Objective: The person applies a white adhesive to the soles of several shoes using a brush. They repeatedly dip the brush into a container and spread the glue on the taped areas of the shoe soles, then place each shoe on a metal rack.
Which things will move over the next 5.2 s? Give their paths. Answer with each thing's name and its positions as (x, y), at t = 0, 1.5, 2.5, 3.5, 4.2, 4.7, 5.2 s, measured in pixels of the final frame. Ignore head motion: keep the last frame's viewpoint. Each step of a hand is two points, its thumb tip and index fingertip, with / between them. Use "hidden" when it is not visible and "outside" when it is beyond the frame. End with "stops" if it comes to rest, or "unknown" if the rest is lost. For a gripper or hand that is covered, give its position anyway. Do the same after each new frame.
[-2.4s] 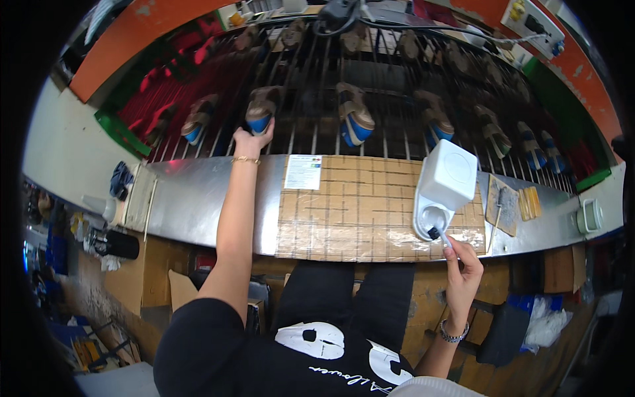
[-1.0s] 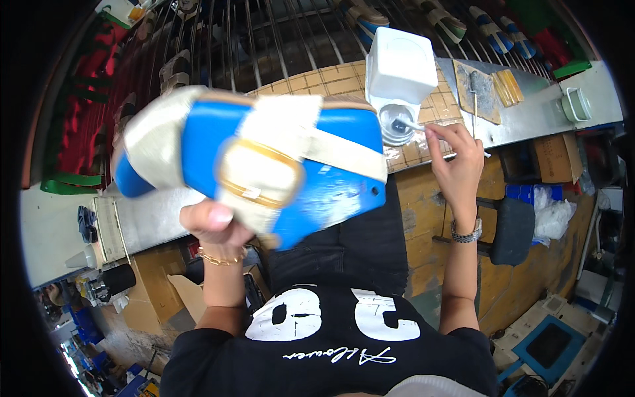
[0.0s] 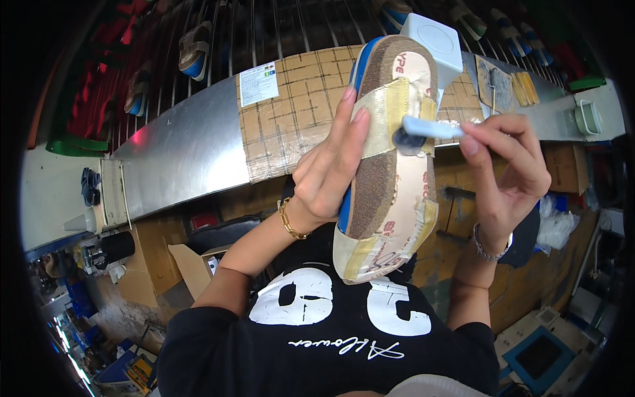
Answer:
glue brush with pale blue handle: (437, 130) (459, 114) (442, 202) (413, 179) (421, 224) (426, 236) (404, 237)
cream buckle sandal on blue last: (389, 159) (393, 168) (383, 161) (373, 144) (383, 163) (385, 162) (369, 152)
left hand: (368, 153)/(356, 110) (355, 144)/(355, 103) (356, 132)/(346, 87) (357, 93)/(315, 49) (344, 106)/(318, 53) (353, 120)/(325, 58) (349, 120)/(321, 61)
right hand: (462, 137)/(467, 119) (486, 131)/(486, 108) (460, 201)/(468, 180) (443, 185)/(451, 163) (443, 222)/(448, 202) (451, 230)/(457, 209) (427, 232)/(430, 222)

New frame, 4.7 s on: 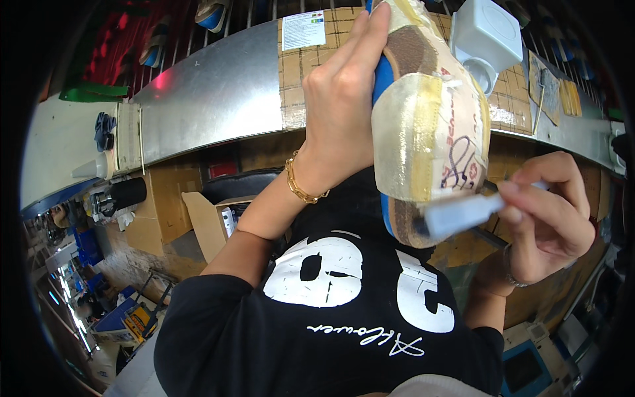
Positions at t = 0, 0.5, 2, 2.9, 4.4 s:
glue brush with pale blue handle: (466, 211) (445, 207) (513, 185) (501, 90) (496, 155)
cream buckle sandal on blue last: (429, 124) (411, 110) (353, 107) (362, 92) (460, 123)
left hand: (399, 73)/(376, 4) (393, 73)/(370, 8) (381, 99)/(366, 36) (301, 37)/(368, 46) (442, 71)/(474, 89)
right hand: (493, 210)/(504, 188) (467, 207)/(479, 194) (507, 173)/(516, 155) (514, 100)/(510, 98) (522, 159)/(532, 141)

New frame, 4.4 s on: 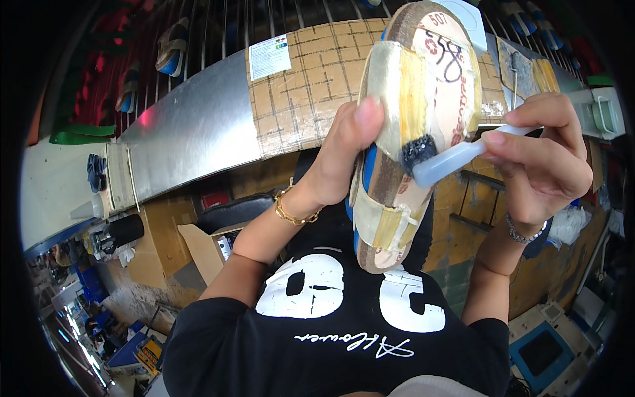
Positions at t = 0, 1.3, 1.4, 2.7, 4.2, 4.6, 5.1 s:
glue brush with pale blue handle: (456, 157) (448, 119) (448, 120) (437, 208) (427, 199) (409, 240) (417, 224)
cream buckle sandal on blue last: (412, 134) (391, 145) (392, 146) (386, 135) hidden hidden hidden
left hand: (373, 92)/(429, 93) (328, 51)/(414, 63) (329, 51)/(414, 63) (282, 59)/(359, 49) unknown
right hand: (487, 155)/(492, 136) (470, 120)/(486, 104) (471, 120)/(485, 104) (462, 200)/(462, 179) (440, 187)/(440, 164) (426, 209)/(422, 194) (424, 197)/(424, 182)

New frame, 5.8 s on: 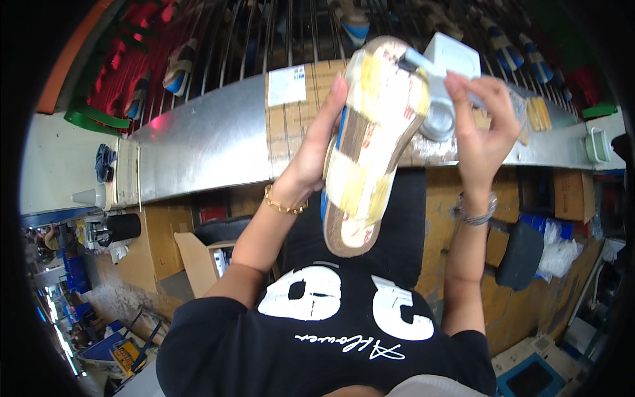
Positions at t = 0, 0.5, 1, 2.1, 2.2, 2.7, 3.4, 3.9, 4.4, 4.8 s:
glue brush with pale blue handle: (432, 69) (457, 134) (446, 126) (453, 118) (454, 123) (473, 112) (483, 105) (475, 140) (475, 138) (453, 137)
cream buckle sandal on blue last: (372, 144) (251, 35) (245, 34) stops
cream buckle sandal on blue last: (351, 20) (351, 20) (351, 20) (314, 95) (306, 102) (365, 166) (418, 172) (423, 172) (418, 165) (409, 147)
left hand: (331, 77)/(381, 89) (230, 31)/(264, 32) outside/(335, 2) (265, 108)/(301, 52) (283, 106)/(290, 48) (388, 164)/(342, 96) (401, 152)/(399, 113) (403, 156)/(401, 114) (397, 146)/(381, 97) (378, 127)/(364, 78)
right hand: (448, 93)/(450, 82) (460, 145)/(458, 136) (448, 137)/(440, 130) (467, 132)/(468, 124) (468, 134)/(470, 126) (487, 128)/(491, 117) (504, 129)/(515, 112) (501, 147)/(507, 131) (493, 147)/(495, 130) (477, 153)/(484, 133)

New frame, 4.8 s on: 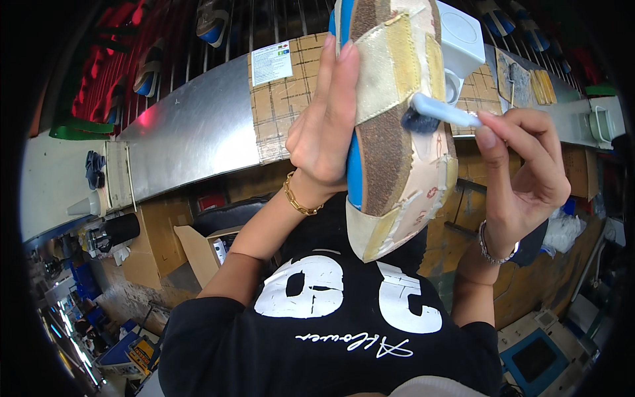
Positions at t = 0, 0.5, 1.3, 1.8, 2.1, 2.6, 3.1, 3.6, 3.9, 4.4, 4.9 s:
glue brush with pale blue handle: (446, 113) (452, 162) (438, 151) (425, 164) (422, 208) (424, 179) (415, 209) (431, 222) (441, 219) (457, 89) (465, 99)
cream buckle sandal on blue last: (397, 124) (393, 129) (379, 111) (389, 120) (390, 127) (388, 113) (382, 129) (370, 144) (365, 146) (312, 115) (345, 130)
left hand: (360, 104)/(336, 50) (338, 60)/(330, 22) (383, 79)/(323, 19) (361, 69)/(325, 15) (367, 83)/(331, 18) (369, 89)/(328, 22) (374, 104)/(364, 46) (387, 113)/(378, 54) (377, 120)/(366, 64) (235, 72)/(355, 57) (294, 71)/(361, 78)
right hand: (475, 131)/(484, 109) (467, 168)/(480, 143) (461, 155)/(466, 137) (445, 171)/(461, 152) (447, 198)/(449, 187) (442, 195)/(452, 179) (439, 213)/(441, 201) (454, 207)/(453, 194) (452, 211)/(458, 195) (474, 102)/(476, 97) (477, 103)/(472, 106)

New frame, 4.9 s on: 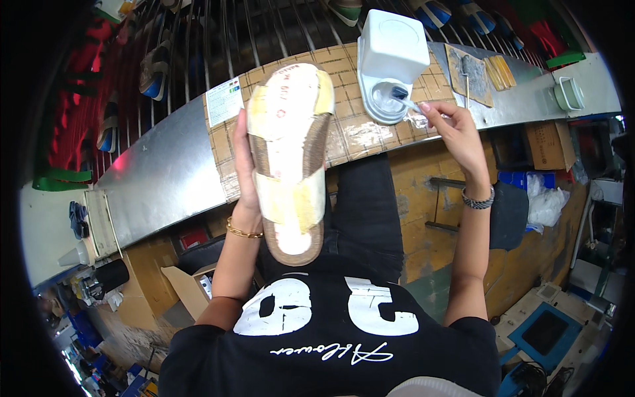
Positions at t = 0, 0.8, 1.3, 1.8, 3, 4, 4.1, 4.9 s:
glue brush with pale blue handle: (411, 104) (411, 104) (413, 160) (404, 184) (382, 166) (379, 124) (375, 165) (385, 219)
cream buckle sandal on blue last: (291, 161) (363, 163) (362, 170) (355, 178) (340, 176) (334, 172) (318, 160) (324, 165)
left hand: (232, 115)/(300, 107) (320, 164)/(365, 150) (316, 164)/(368, 151) (298, 130)/(366, 119) (262, 100)/(350, 78) (234, 92)/(310, 60) (214, 98)/(287, 58) (208, 98)/(276, 52)
right hand: (423, 106)/(420, 109) (446, 124)/(450, 109) (440, 153)/(447, 137) (437, 177)/(438, 162) (413, 158)/(413, 144) (411, 150)/(406, 132) (405, 160)/(401, 145) (409, 204)/(408, 184)

